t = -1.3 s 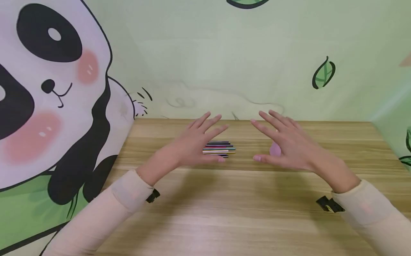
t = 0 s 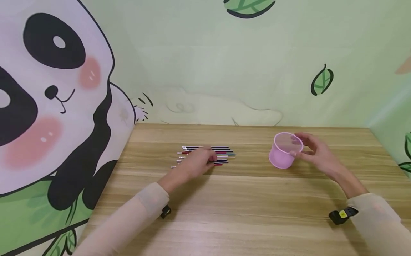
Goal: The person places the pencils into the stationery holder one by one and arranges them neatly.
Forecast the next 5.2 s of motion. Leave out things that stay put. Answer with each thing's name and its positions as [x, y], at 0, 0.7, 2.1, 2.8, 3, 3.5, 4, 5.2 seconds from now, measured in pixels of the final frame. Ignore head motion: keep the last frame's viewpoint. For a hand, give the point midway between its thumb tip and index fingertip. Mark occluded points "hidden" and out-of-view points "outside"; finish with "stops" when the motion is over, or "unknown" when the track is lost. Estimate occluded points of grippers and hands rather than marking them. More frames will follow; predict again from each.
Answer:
red pencil: [198, 166] [198, 169] hidden [224, 164] [234, 156] [261, 134] [277, 122] [277, 140]
left hand: [212, 161] [216, 165] [219, 165] [238, 152] [243, 141] [255, 117] [262, 103] [268, 128]

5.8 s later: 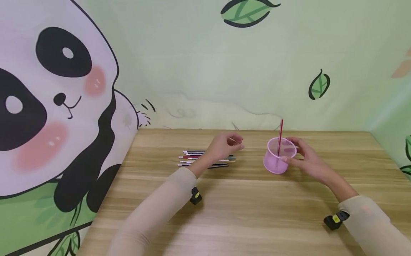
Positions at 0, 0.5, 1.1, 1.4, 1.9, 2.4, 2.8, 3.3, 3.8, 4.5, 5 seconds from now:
black pencil: [204, 168] [204, 168] [204, 167] [204, 169] [204, 169] [204, 169] [205, 169] [205, 169] [205, 168] [223, 163] [232, 146]
left hand: [238, 142] [218, 160] [221, 163] [222, 165] [221, 165] [221, 165] [221, 164] [221, 164] [221, 164] [235, 152] [240, 133]

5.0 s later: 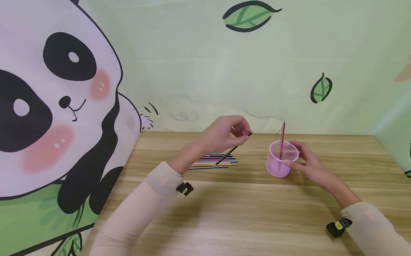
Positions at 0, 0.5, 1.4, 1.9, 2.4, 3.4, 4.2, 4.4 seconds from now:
black pencil: [234, 149] [236, 140] [266, 129] [274, 136] [275, 144] [276, 145] [281, 146] [281, 146]
left hand: [242, 136] [237, 126] [253, 113] [263, 120] [266, 126] [270, 127] [266, 134] [258, 137]

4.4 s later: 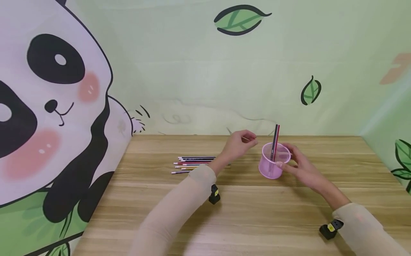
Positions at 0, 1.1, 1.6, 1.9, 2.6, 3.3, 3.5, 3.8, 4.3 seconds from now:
dark blue pencil: [195, 171] [195, 171] [196, 171] [196, 172] [197, 174] [203, 175] [212, 177] [224, 174] [246, 144]
left hand: [251, 139] [214, 165] [216, 166] [215, 167] [216, 170] [221, 166] [229, 165] [240, 160] [249, 127]

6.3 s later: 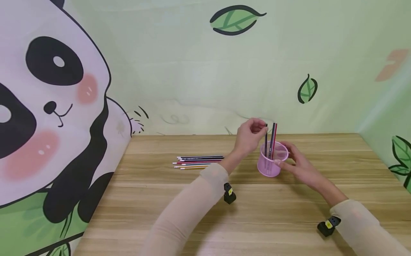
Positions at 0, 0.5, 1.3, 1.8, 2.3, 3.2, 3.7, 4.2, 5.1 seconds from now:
left hand: [260, 127] [258, 127] [256, 132] [236, 141] [219, 158] [219, 165] stops

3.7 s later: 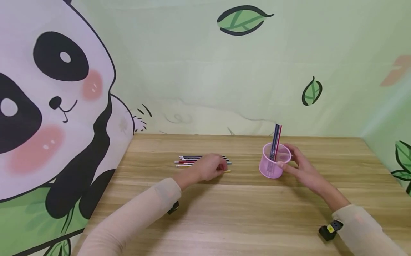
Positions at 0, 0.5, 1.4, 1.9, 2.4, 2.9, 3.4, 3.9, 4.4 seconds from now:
yellow pencil: [206, 171] [207, 172] [207, 172] [207, 171] [206, 172] [207, 173] [225, 168] [258, 139] [273, 127]
left hand: [221, 168] [221, 168] [222, 167] [221, 168] [221, 168] [223, 168] [238, 154] [259, 127] [267, 113]

